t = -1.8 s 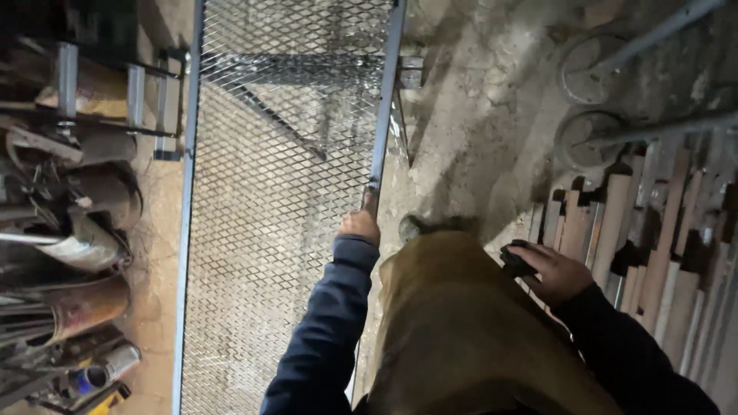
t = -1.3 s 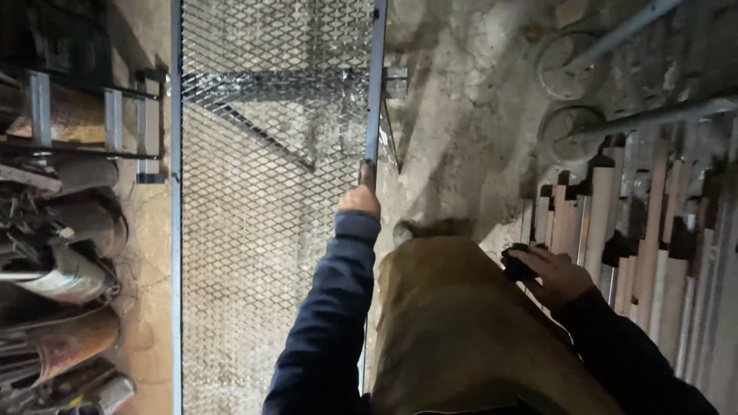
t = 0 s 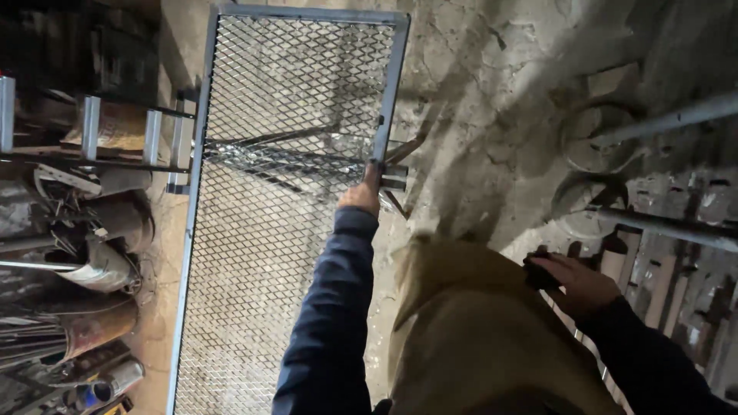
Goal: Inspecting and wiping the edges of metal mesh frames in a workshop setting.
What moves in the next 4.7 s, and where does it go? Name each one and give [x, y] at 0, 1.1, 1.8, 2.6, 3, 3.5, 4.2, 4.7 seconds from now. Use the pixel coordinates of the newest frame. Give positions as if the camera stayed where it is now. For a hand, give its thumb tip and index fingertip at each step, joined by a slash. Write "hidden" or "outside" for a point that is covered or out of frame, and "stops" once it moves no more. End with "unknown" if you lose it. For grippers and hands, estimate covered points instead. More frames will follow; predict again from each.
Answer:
putty knife with wooden handle: [371, 178] [403, 60] outside outside outside outside outside [18, 230]
dark rag: [540, 272] [558, 93] outside outside outside outside outside outside
left hand: [374, 184]/[371, 166] [423, 72]/[408, 44] outside outside outside outside outside/[0, 80] [17, 226]/[20, 213]
right hand: [544, 281]/[533, 259] [560, 104]/[551, 80] outside outside outside outside outside outside

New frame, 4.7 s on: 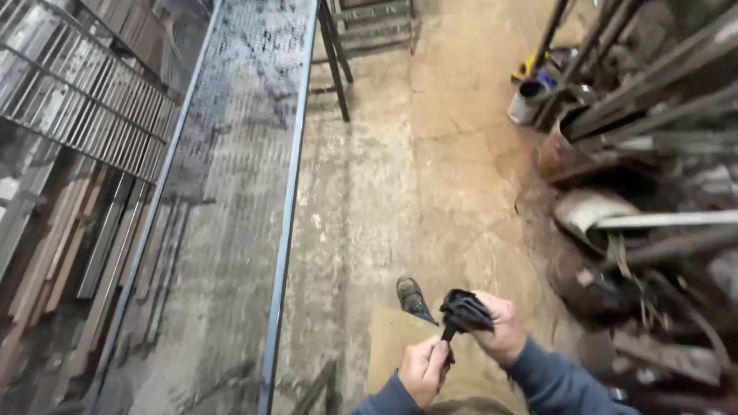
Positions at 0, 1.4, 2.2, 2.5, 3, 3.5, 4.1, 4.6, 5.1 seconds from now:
putty knife with wooden handle: [446, 337] outside outside outside outside outside outside outside outside
dark rag: [466, 311] outside outside outside outside outside outside outside outside
left hand: [444, 345]/[449, 363] outside outside outside outside outside outside outside outside
right hand: [457, 316]/[449, 304] outside outside outside outside outside outside outside outside

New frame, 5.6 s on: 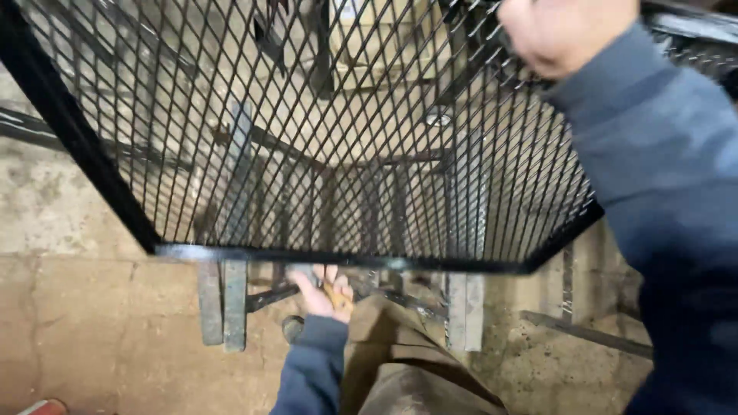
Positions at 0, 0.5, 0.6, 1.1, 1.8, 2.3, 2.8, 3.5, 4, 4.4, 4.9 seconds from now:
putty knife with wooden handle: [329, 290] [327, 217] [327, 217] [298, 326] outside [285, 399] [309, 398] [301, 401] [306, 401] [313, 408] hidden
dark rag: [510, 40] [548, 74] [541, 104] [507, 214] outside [400, 204] [398, 173] [406, 175] [410, 175] [417, 188] [415, 145]
small rectangular metal mesh frame: [346, 127] [346, 121] [343, 128] [367, 263] [363, 344] [348, 288] [354, 256] [344, 258] [344, 251] [354, 261] [351, 233]
left hand: [290, 269]/[319, 278] [292, 200]/[321, 194] [292, 200]/[321, 195] [309, 298]/[321, 278] outside [318, 380]/[326, 367] [329, 393]/[331, 385] [308, 379]/[307, 370] [309, 377]/[313, 376] [319, 385]/[320, 390] unknown
right hand: [523, 14]/[536, 28] [535, 97]/[541, 57] [531, 120]/[528, 78] [515, 224]/[526, 178] outside [386, 184]/[397, 177] [365, 163]/[391, 161] [373, 154]/[395, 157] [374, 150]/[405, 154] [378, 156]/[417, 163] [414, 173]/[421, 151]

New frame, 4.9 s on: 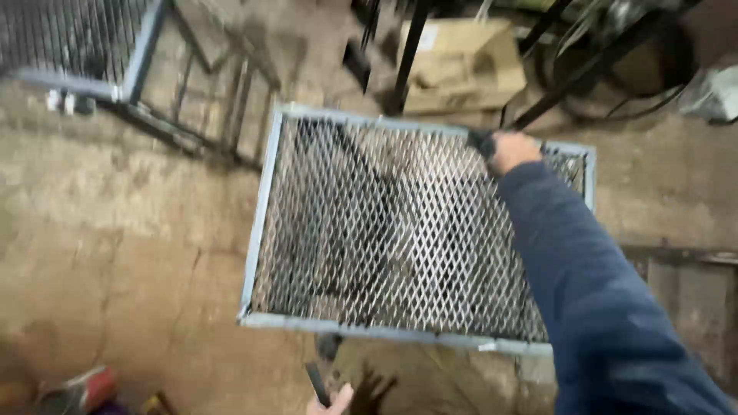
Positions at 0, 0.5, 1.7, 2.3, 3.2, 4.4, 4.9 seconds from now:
putty knife with wooden handle: hidden hidden [218, 371] [203, 340] [212, 341] stops
dark rag: [482, 143] hidden outside outside outside [298, 396] [296, 394]
small rectangular metal mesh frame: [417, 228] [369, 277] stops
right hand: [480, 170]/[487, 149] [617, 106]/[613, 109] outside outside outside [288, 398]/[313, 352] [289, 396]/[313, 353]

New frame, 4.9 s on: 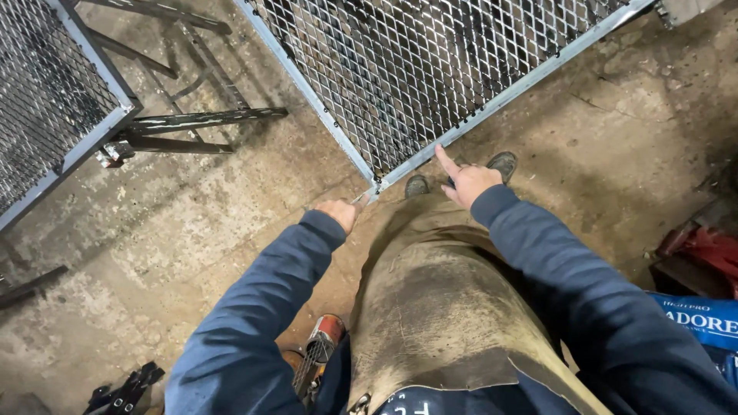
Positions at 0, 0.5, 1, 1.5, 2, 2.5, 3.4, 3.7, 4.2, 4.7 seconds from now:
putty knife with wooden handle: [359, 202] [360, 205] [368, 206] [364, 197] [385, 179] [438, 137] [441, 134] [443, 131] [447, 121] [452, 117]
dark rag: [451, 182] [454, 180] [455, 180] [457, 181] [482, 182] [572, 253] [579, 264] [584, 267] [581, 261] [585, 267]
left hand: [357, 210]/[367, 199] [357, 215]/[365, 197] [369, 215]/[367, 203] [366, 206]/[374, 187] [389, 185]/[399, 171] [432, 151]/[439, 128] [440, 142]/[441, 128] [442, 140]/[439, 132] [448, 130]/[446, 123] [456, 121]/[453, 115]
right hand: [446, 189]/[439, 144] [453, 187]/[440, 142] [452, 188]/[439, 144] [457, 188]/[441, 144] [473, 191]/[473, 148] [558, 251]/[579, 230] [567, 262]/[586, 247] [571, 266]/[590, 250] stops

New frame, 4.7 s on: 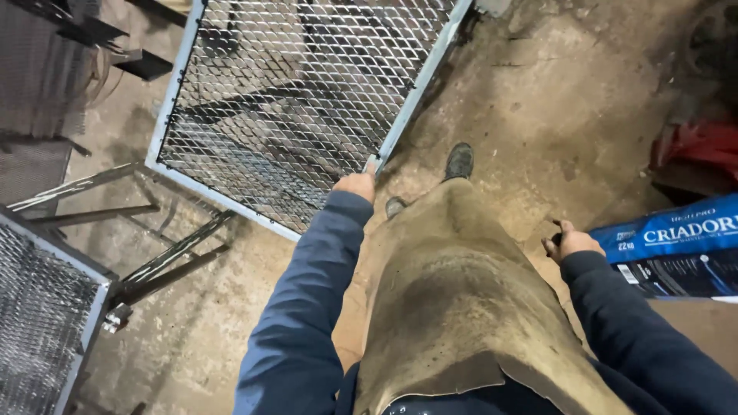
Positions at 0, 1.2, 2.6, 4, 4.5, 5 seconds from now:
putty knife with wooden handle: [368, 168] [373, 168] [397, 124] [446, 15] [445, 19] outside
dark rag: [557, 239] [558, 242] [600, 190] [600, 173] [597, 162] [605, 177]
left hand: [371, 172]/[370, 165] [370, 180]/[374, 160] [393, 133]/[398, 113] [446, 20]/[443, 18] [446, 24]/[443, 24] outside
right hand: [545, 241]/[560, 221] [546, 245]/[562, 224] [588, 191]/[603, 172] [587, 172]/[605, 158] [585, 162]/[602, 146] [592, 175]/[611, 164]

